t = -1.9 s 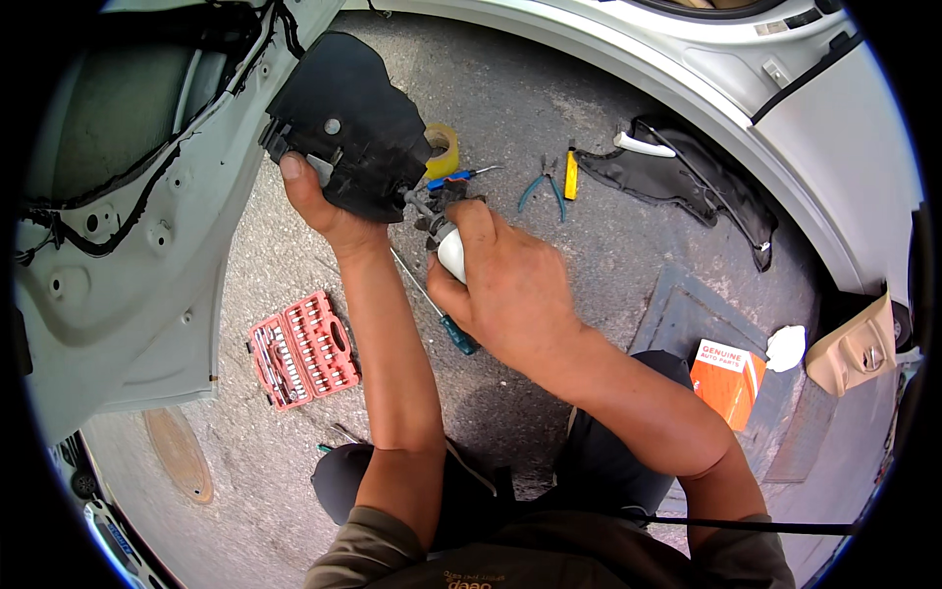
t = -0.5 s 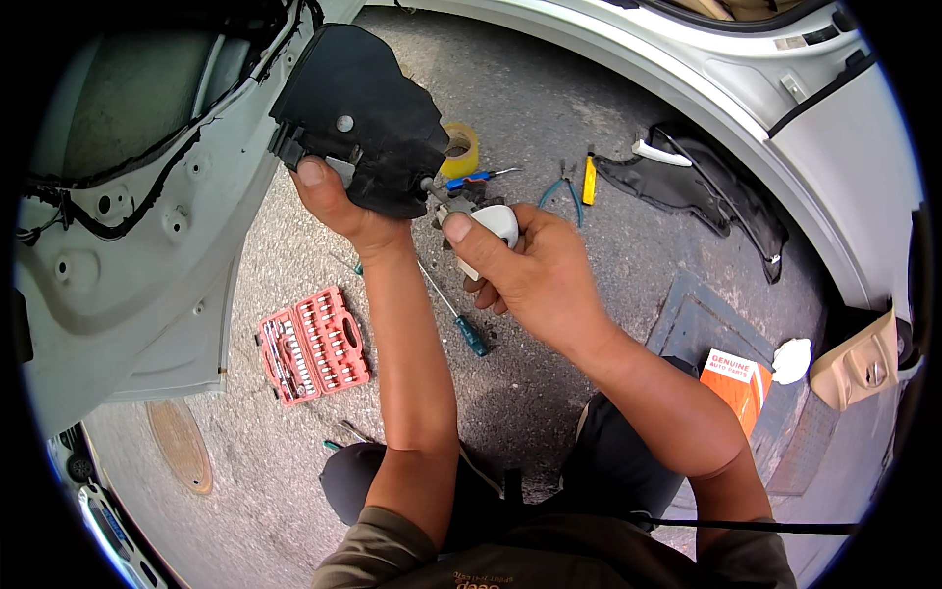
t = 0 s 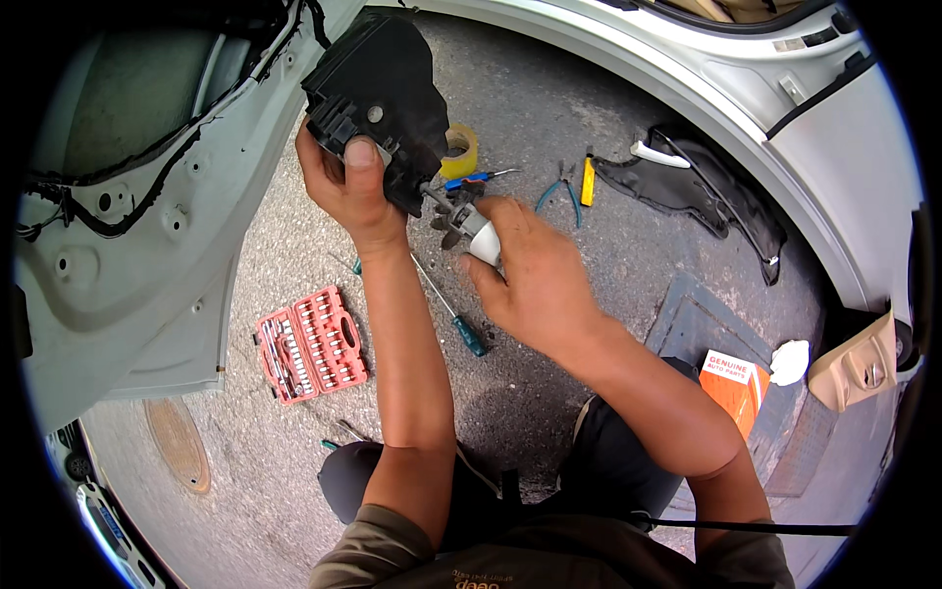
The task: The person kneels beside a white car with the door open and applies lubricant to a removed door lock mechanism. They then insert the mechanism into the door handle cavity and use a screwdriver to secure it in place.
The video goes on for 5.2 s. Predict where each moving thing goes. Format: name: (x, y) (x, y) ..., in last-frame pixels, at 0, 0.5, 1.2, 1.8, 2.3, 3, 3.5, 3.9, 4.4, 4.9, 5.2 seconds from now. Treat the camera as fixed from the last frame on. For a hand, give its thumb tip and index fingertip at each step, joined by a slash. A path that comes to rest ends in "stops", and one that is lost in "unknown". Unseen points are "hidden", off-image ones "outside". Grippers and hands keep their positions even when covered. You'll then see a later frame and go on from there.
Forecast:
black door latch assembly: (380, 109) (372, 116) (379, 154) (496, 274) (494, 261) stops
lock cylinder with white cap and metal shaft: (471, 228) (471, 229) (562, 177) (602, 162) (573, 147) (443, 208) (442, 204) (432, 206) (427, 218) (511, 286) (647, 489)
left hand: (355, 141)/(332, 94) (325, 147)/(327, 99) (339, 139)/(357, 133) (483, 241)/(484, 251) (425, 183)/(424, 185) (367, 182)/(383, 180) (364, 173)/(377, 170) (351, 174)/(365, 174) (357, 171)/(374, 177) (444, 247)/(465, 248) (512, 525)/(518, 511)
right hand: (471, 252)/(491, 213) (466, 255)/(482, 209) (547, 191)/(555, 182) (611, 151)/(586, 156) (599, 130)/(566, 137) (447, 210)/(442, 201) (448, 209)/(442, 194) (428, 218)/(430, 193) (411, 234)/(420, 216) (515, 268)/(505, 278) (674, 465)/(626, 478)

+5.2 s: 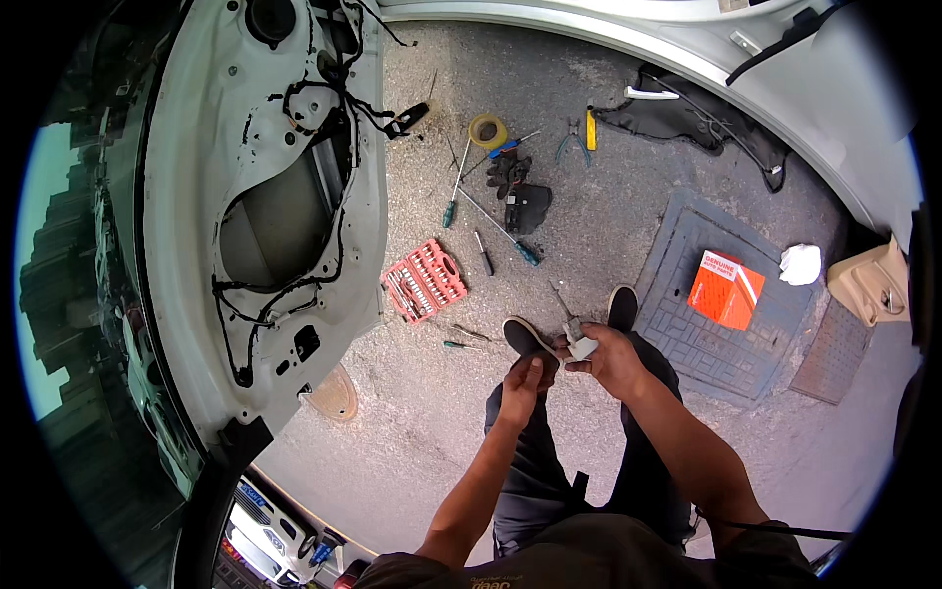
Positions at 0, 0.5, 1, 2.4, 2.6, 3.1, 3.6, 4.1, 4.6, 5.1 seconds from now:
lock cylinder with white cap and metal shaft: (577, 337) (512, 491) (403, 581) (236, 410) (230, 396) (228, 402) (231, 409) (235, 419) (237, 431) (257, 430)
left hand: (537, 360)/(546, 356) (517, 514)/(511, 474) (395, 584)/(405, 571) (236, 422)/(240, 403) (222, 398)/(237, 392) (226, 415)/(234, 395) (231, 428)/(229, 400) (231, 435)/(233, 406) (233, 446)/(238, 421) (252, 435)/(260, 426)
right hand: (587, 327)/(570, 332) (517, 495)/(519, 484) (392, 588)/(396, 571) unknown

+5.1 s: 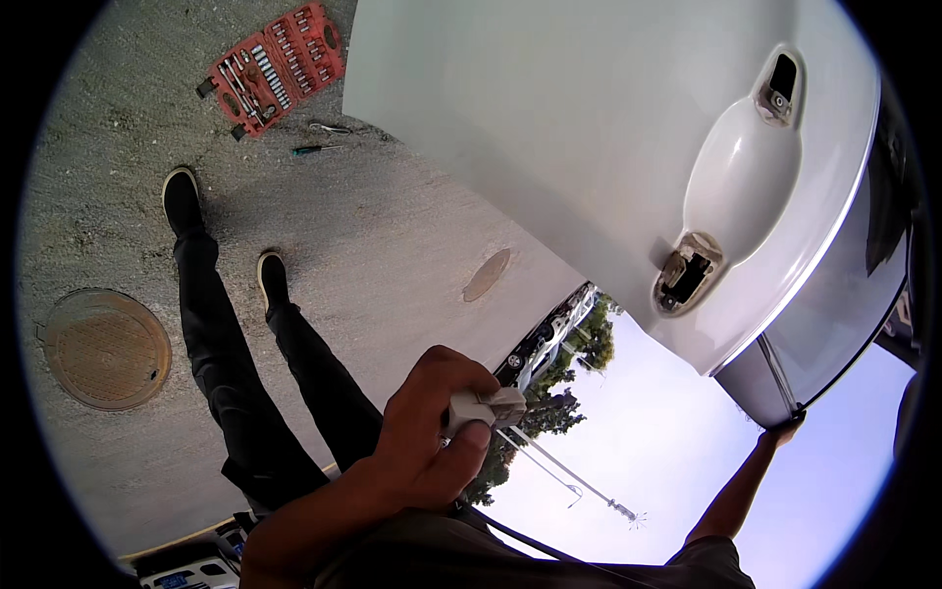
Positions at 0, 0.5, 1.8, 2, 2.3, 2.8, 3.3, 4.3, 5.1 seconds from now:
lock cylinder with white cap and metal shaft: (487, 409) (581, 384) (524, 388) (541, 389) hidden hidden hidden hidden (610, 323)
left hand: (490, 431)/(489, 390) (591, 388)/(616, 313) (612, 326)/(624, 267) (618, 328)/(628, 265) (619, 320)/(634, 265) (623, 337)/(632, 281) (615, 333)/(637, 270) (616, 319)/(631, 261) (622, 371)/(596, 266)

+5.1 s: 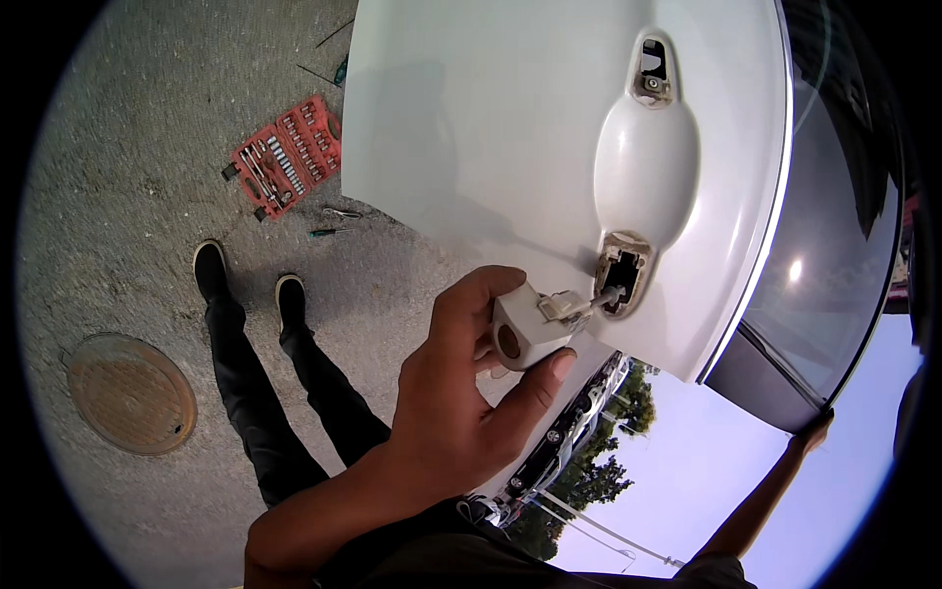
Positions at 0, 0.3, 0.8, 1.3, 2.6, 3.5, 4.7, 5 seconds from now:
lock cylinder with white cap and metal shaft: (536, 322) (589, 307) (612, 332) (611, 333) (570, 293) (533, 282) (556, 307) (549, 319)
left hand: (559, 367)/(513, 275) (602, 341)/(571, 274) (618, 358)/(603, 310) (621, 356)/(606, 299) (598, 303)/(553, 254) (557, 301)/(520, 255) (590, 325)/(543, 296) (573, 342)/(538, 300)
right hand: (832, 407)/(825, 400) (829, 409)/(822, 400) (825, 409)/(818, 402) (823, 411)/(815, 406) (808, 415)/(801, 410) (801, 413)/(795, 409) (801, 429)/(794, 419) (798, 434)/(792, 426)

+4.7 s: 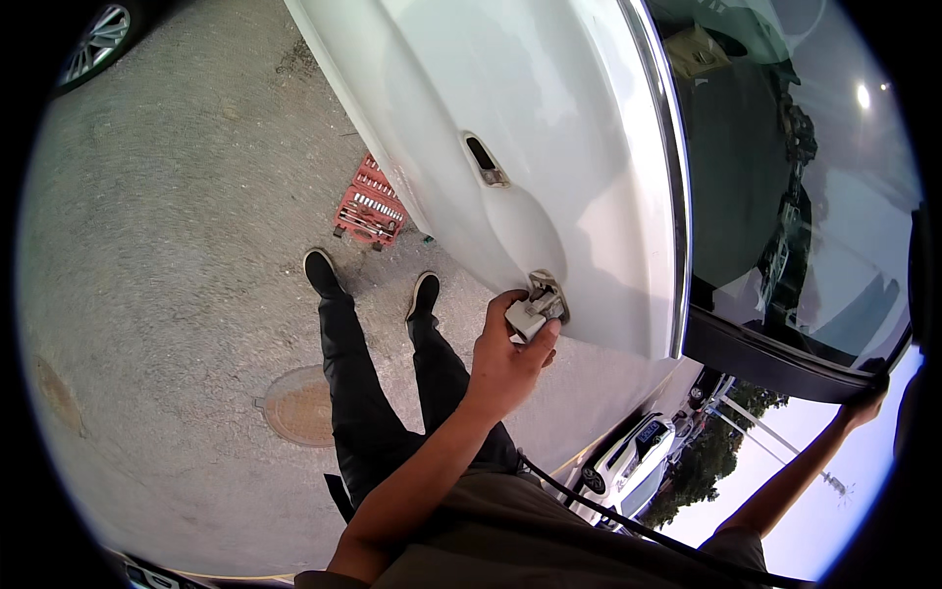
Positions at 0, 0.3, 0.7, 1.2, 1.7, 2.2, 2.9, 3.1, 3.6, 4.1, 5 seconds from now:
lock cylinder with white cap and metal shaft: (533, 312) (534, 318) (539, 325) (550, 339) (546, 337) (533, 362) (498, 422) (585, 476) (681, 458) (650, 401) (608, 373)
left hand: (554, 323)/(530, 302) (551, 333)/(529, 304) (557, 340)/(539, 310) (546, 336)/(546, 316) (539, 329)/(535, 316) (520, 357)/(528, 341) (475, 403)/(502, 388) (572, 471)/(584, 449) (548, 374)/(539, 354) (531, 301)/(525, 303) (543, 312)/(534, 319)
right hand: (883, 376)/(879, 360) (883, 379)/(881, 366) (888, 378)/(885, 368) (890, 382)/(886, 370) (887, 385)/(886, 370) (888, 386)/(887, 370) (891, 368)/(890, 351) (866, 408)/(869, 382) (731, 444)/(696, 444) (692, 376)/(662, 389) (642, 343)/(615, 333)

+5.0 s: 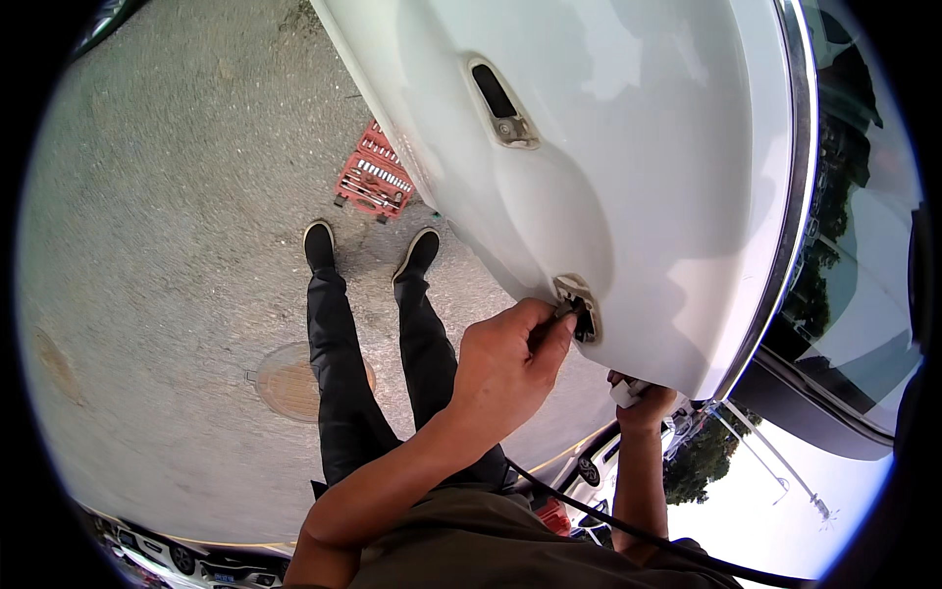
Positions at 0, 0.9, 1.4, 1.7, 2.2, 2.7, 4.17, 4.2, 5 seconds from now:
lock cylinder with white cap and metal shaft: (629, 390) hidden hidden hidden hidden hidden (545, 389) stops
left hand: (566, 323)/(553, 329) (578, 330)/(567, 334) (591, 354)/(581, 336) (594, 349)/(582, 329) (594, 340)/(573, 353) (589, 319)/(575, 345) (559, 309)/(543, 326) (560, 308)/(544, 326) (530, 296)/(532, 301)
right hand: (672, 359)/(642, 343) (590, 351)/(579, 338) (571, 354)/(558, 343) (573, 356)/(561, 347) (577, 356)/(565, 347) (567, 351)/(556, 341) (557, 348)/(544, 374) (557, 348)/(544, 374) (549, 351)/(536, 375)

